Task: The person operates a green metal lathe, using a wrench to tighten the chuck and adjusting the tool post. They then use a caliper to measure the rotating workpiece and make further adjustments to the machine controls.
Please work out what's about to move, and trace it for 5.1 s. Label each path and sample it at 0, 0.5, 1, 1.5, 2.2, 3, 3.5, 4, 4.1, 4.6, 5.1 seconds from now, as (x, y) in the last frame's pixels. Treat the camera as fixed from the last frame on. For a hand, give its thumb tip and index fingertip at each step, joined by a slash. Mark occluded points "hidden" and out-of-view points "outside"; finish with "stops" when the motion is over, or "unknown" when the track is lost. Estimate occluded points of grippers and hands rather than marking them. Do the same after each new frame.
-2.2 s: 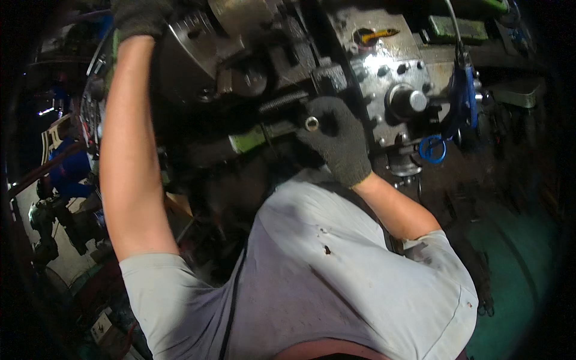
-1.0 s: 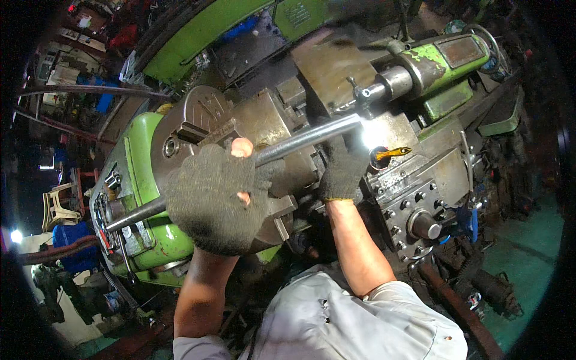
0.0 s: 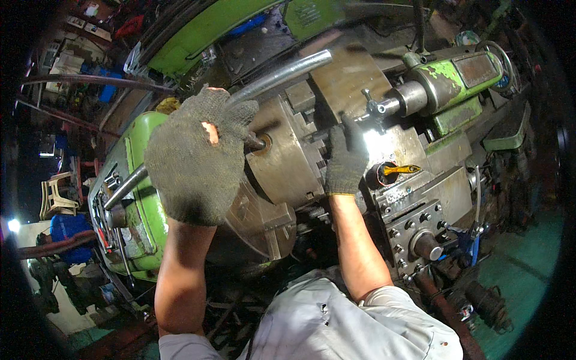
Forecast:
long T-handle chuck wrench: (209, 117) (217, 130) (214, 126) (210, 124) (200, 128) (190, 127) (199, 126) (226, 108) (216, 113) (254, 82) (316, 149)
small metal tube workpiece: (320, 136) (321, 136) (317, 136) (316, 134) (319, 129) (325, 127) (321, 127) (320, 127) (319, 127) (314, 124) (315, 125)
left hand: (233, 126)/(231, 105) (234, 135)/(235, 117) (235, 141)/(229, 112) (238, 125)/(226, 107) (238, 114)/(229, 100) (244, 108)/(232, 97) (247, 111)/(230, 90) (277, 121)/(274, 100) (267, 137)/(270, 114) (254, 150)/(231, 77) (237, 80)/(244, 102)
right hand: (337, 129)/(344, 118) (338, 132)/(339, 121) (334, 133)/(334, 122) (332, 134)/(329, 120) (332, 131)/(330, 118) (329, 127)/(332, 114) (328, 129)/(329, 116) (328, 129)/(333, 113) (326, 128)/(330, 114) stops

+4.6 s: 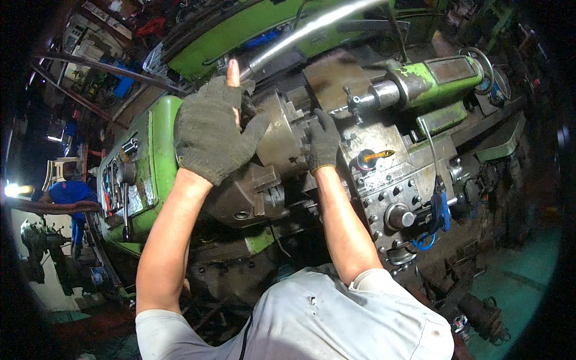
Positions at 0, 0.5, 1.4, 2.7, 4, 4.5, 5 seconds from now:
long T-handle chuck wrench: (256, 65) (298, 119) (247, 99) (203, 102) (195, 98) (199, 97) (199, 97)
left hand: (252, 111)/(243, 59) (246, 65)/(249, 84) (251, 66)/(259, 27) (247, 68)/(235, 56) (232, 63)/(227, 63) (309, 131)/(300, 119) (304, 122)/(317, 123)
right hand: (314, 118)/(317, 109) (314, 120)/(319, 107) (315, 119)/(320, 109) (468, 261)/(469, 243) (504, 238)/(504, 227) (506, 123)/(502, 115) (480, 60)/(477, 58)

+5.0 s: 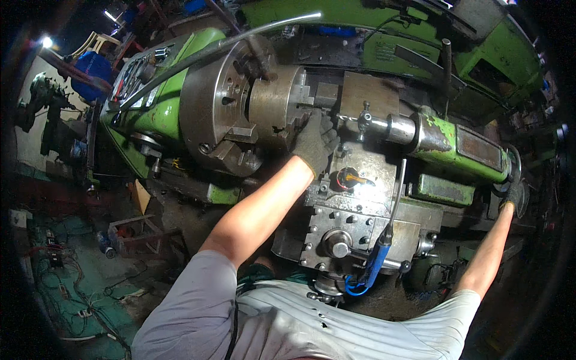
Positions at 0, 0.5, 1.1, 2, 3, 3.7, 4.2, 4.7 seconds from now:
small metal tube workpiece: (308, 108) (311, 108) (308, 110) (310, 109) (312, 109) (311, 109) (311, 109) (318, 114)
left hand: (315, 111)/(326, 119) (320, 109)/(326, 116) (318, 113)/(322, 117) (320, 112)/(324, 117) (323, 111)/(327, 118) (319, 117)/(327, 122) (322, 114)/(328, 121) (330, 123)/(336, 125)
right hand: (516, 164)/(514, 160) (527, 180)/(526, 177) (520, 169)/(515, 169) (522, 172)/(514, 171) (522, 179)/(518, 178) (521, 169)/(514, 168) stops

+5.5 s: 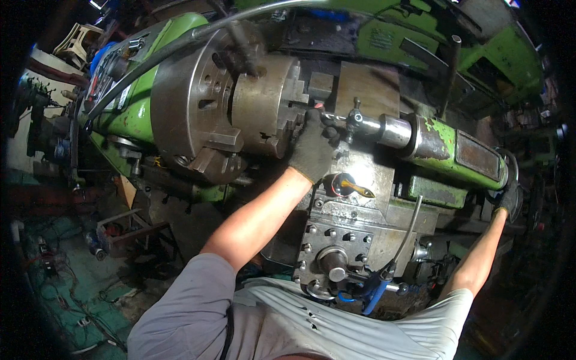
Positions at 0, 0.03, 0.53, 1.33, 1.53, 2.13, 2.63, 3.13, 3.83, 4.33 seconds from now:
long T-handle chuck wrench: (214, 26) (214, 26) (214, 26) (214, 26) (188, 44) (210, 28) (233, 16) (231, 16) (219, 25) (212, 28)
steel tailstock handwheel: (511, 175) (511, 174) (507, 164) (512, 175) (512, 179) (510, 198) stops
left hand: (315, 113)/(327, 113) (316, 113)/(327, 113) (314, 111)/(320, 112) (324, 169)/(331, 141) (279, 44)/(270, 9) (281, 19)/(279, 9) (289, 11)/(296, 7) (293, 14)/(291, 5) (286, 19)/(285, 14) (297, 42)/(286, 20)
right hand: (513, 173)/(511, 167) (512, 173)/(510, 166) (508, 169)/(510, 158) (512, 174)/(510, 170) (511, 168)/(506, 163) (498, 243)/(492, 238) (482, 289)/(486, 276) (469, 282)/(477, 268) (484, 259)/(485, 233) (477, 254)/(481, 220)

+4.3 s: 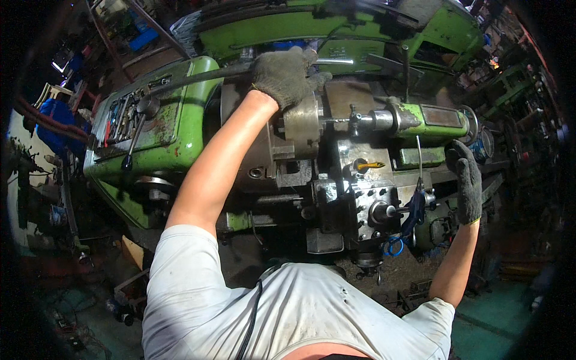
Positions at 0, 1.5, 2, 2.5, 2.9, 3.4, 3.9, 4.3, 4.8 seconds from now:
long T-handle chuck wrench: (256, 66) (303, 63) (314, 59) (321, 62) (325, 63) (325, 66) (329, 58) (319, 135) (171, 239)
left hand: (326, 73)/(310, 59) (282, 61)/(278, 51) (286, 69)/(277, 63) (288, 62)/(286, 58) (291, 64)/(289, 58) (293, 63)/(295, 57) (297, 56)/(309, 41) (285, 163)/(280, 134) (211, 266)/(205, 262)
right hand: (462, 158)/(456, 143) (393, 68)/(394, 56) (405, 66)/(410, 60) (411, 91)/(430, 95) (420, 96)/(433, 97) (413, 105)/(436, 116) (422, 103)/(440, 108) (427, 126)/(442, 113) (474, 196)/(477, 185)

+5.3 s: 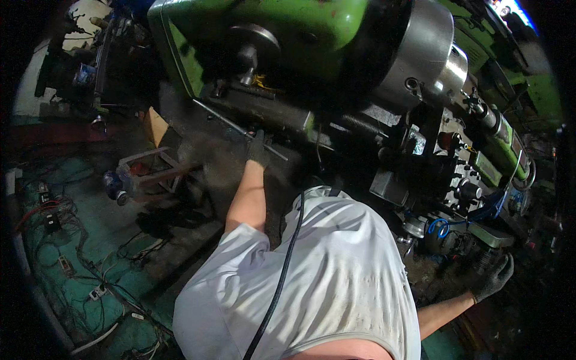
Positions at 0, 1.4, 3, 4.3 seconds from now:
round steel lathe chuck: (428, 58) (429, 53) (413, 51) (437, 64)
green tailstock with drill: (507, 144) (501, 140) hidden (514, 156)
left hand: (263, 131)/(257, 130) (431, 20)/outside (406, 3)/outside (404, 88)/(360, 43)
right hand: (506, 258)/(510, 253) (529, 175)/(531, 182) unknown

